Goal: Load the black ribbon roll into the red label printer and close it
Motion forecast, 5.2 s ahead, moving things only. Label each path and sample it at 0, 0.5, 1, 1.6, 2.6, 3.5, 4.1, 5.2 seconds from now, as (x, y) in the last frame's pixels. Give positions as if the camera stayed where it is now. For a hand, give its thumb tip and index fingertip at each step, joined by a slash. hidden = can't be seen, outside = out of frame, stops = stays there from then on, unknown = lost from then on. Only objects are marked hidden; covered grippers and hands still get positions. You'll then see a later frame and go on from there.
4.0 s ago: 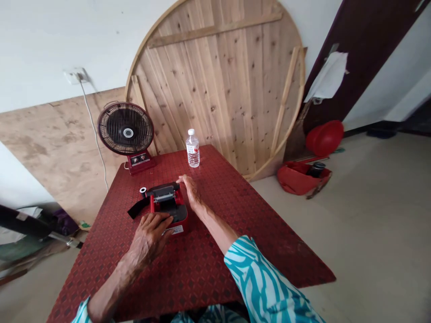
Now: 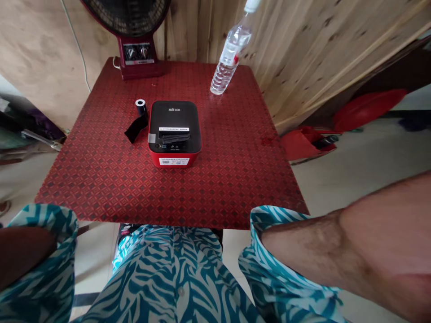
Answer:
red label printer: (174, 134) (174, 134) (169, 140) (168, 139) (164, 135) stops
black ribbon roll: (141, 108) (141, 108) (141, 108) (141, 108) (141, 108) (141, 108) (141, 108) (170, 118)
black ribbon roll: hidden hidden hidden hidden (172, 126) (178, 114) (115, 116) hidden

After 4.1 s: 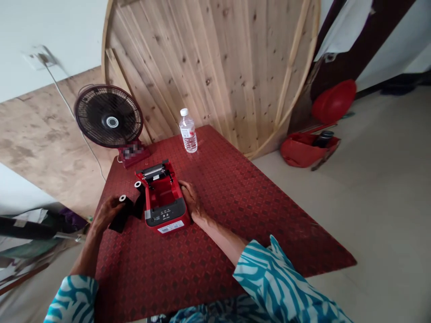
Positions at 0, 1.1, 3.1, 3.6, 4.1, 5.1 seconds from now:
red label printer: (165, 201) (163, 198) (171, 200) (172, 202) (172, 204) (174, 205)
black ribbon roll: (139, 188) (159, 195) (162, 200) stops
left hand: (128, 203)/(123, 198) (156, 200)/(156, 191) (164, 227)/(172, 222) (142, 203)/(145, 194) (150, 200)/(146, 187) (149, 212)/(149, 196)

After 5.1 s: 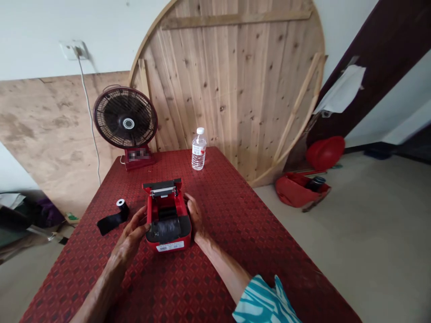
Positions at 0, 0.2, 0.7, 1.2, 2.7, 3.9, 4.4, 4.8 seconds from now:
black ribbon roll: (167, 213) (167, 213) (165, 207) (165, 210) (140, 195) stops
black ribbon roll: (123, 206) (123, 206) (123, 206) (123, 206) (120, 209) (168, 211) (171, 214) (170, 214)
left hand: (150, 223)/(151, 205) (150, 222)/(151, 205) (168, 213)/(174, 211) (172, 216)/(176, 214) (123, 211)/(123, 206) (168, 210)/(171, 206) (164, 225)/(166, 225) (165, 251)/(175, 244)

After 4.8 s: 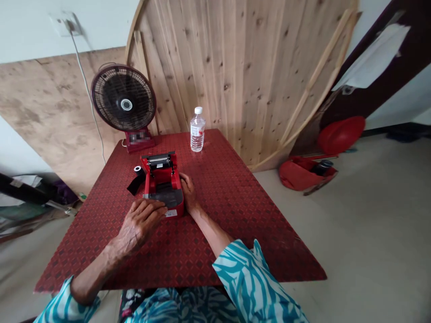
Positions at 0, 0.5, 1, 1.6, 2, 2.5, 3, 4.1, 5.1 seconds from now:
left hand: (159, 217)/(168, 211) (167, 209)/(170, 203) (160, 193)/(162, 196) (160, 194)/(161, 197) (160, 195)/(162, 197) (136, 196)/(137, 195) (145, 196)/(146, 194) (159, 215)/(163, 209) (148, 188)/(145, 178)
right hand: (182, 180)/(177, 174) (182, 180)/(177, 175) (168, 192)/(164, 187) (172, 186)/(169, 187) (172, 186)/(170, 190) (170, 187)/(169, 191) (168, 190)/(167, 193) (180, 172)/(176, 179) (179, 180)/(177, 172)

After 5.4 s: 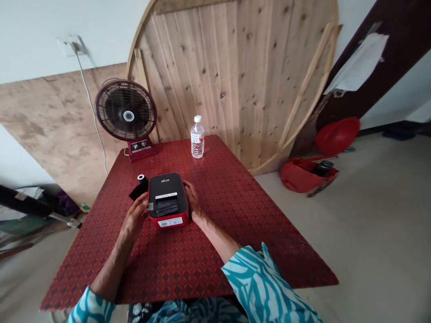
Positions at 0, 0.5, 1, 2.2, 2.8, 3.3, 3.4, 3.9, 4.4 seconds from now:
black ribbon roll: hidden hidden (166, 189) (164, 188) (168, 186) (114, 187) (116, 186) (128, 189) (133, 190)
left hand: (148, 201)/(151, 193) (151, 203)/(153, 190) (152, 203)/(152, 191) (166, 190)/(171, 189) (164, 190)/(172, 182) (119, 186)/(116, 181) (121, 185)/(118, 182) (132, 187)/(130, 183) (141, 182)/(142, 179)

